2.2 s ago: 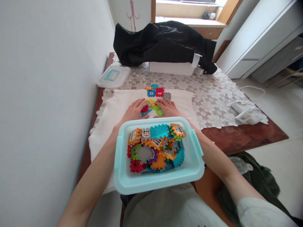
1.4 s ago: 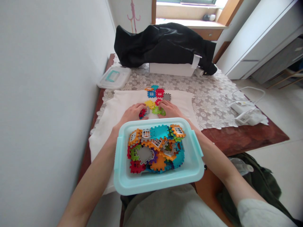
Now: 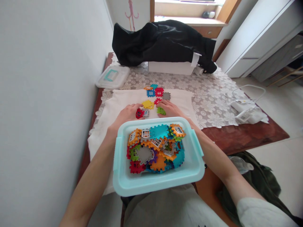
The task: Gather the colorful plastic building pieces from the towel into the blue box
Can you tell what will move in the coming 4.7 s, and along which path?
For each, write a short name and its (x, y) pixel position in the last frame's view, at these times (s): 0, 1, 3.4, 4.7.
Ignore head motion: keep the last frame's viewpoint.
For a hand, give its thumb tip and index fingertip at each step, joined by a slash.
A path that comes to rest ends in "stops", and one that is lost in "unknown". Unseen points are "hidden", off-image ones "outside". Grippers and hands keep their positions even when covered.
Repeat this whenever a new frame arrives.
red window piece: (140, 113) (142, 111) (148, 113) (146, 114)
green plastic piece: (161, 111) (162, 107) (160, 111) (166, 100)
left hand: (143, 118)/(142, 108) (147, 116)/(146, 107) (150, 117)/(151, 111) (149, 119)/(149, 114)
right hand: (159, 114)/(155, 108) (160, 110)/(156, 103) (157, 113)/(153, 106) (162, 101)/(162, 95)

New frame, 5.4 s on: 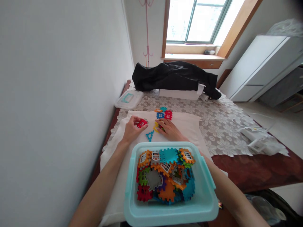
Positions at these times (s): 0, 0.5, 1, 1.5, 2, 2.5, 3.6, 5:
red window piece: (142, 123) (148, 133) (152, 130) (160, 119) (160, 120) (160, 120) (157, 116) hidden
green plastic piece: (162, 128) (161, 130) (172, 119) (170, 120) (171, 120) (173, 120) (179, 123) hidden
yellow gear piece: (156, 126) (158, 129) (170, 119) (168, 119) (170, 120) (171, 120) (178, 120) (173, 161)
red window piece: (168, 115) (168, 115) (168, 115) (169, 114) (168, 117) (169, 117) (177, 114) (168, 163)
left hand: (148, 125)/(140, 121) (152, 140)/(151, 133) (156, 135)/(154, 129) (163, 122)/(163, 117) (163, 123)/(163, 118) (163, 125)/(163, 118) (162, 113)/(161, 111) (167, 172)/(166, 154)
right hand: (157, 129)/(155, 122) (156, 135)/(156, 128) (167, 118)/(166, 111) (166, 121)/(167, 112) (167, 122)/(168, 115) (169, 121)/(168, 114) (177, 111)/(173, 110) (173, 185)/(157, 157)

